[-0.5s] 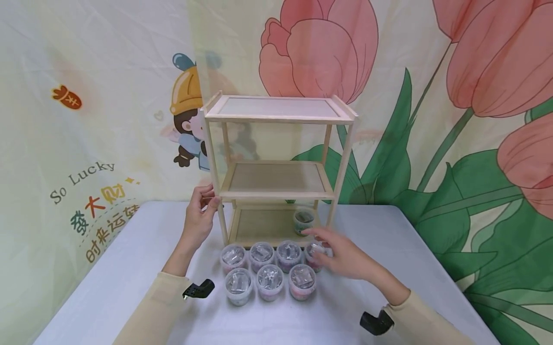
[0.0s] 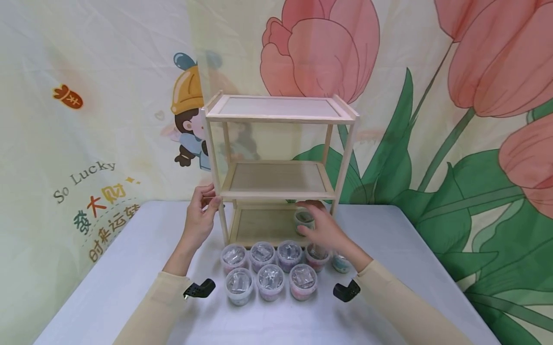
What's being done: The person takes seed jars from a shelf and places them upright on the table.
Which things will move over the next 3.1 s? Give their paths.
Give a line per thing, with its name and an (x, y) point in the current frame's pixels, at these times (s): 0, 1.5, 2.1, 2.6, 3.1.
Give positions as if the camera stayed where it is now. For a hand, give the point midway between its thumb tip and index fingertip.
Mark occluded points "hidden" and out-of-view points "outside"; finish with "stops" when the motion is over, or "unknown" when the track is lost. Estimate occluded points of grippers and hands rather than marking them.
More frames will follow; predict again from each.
clear seed jar with teal label: (303, 220) (300, 222) (300, 229) (331, 246) (340, 266)
right hand: (295, 216) (297, 220) (294, 231) (324, 250) (334, 270)

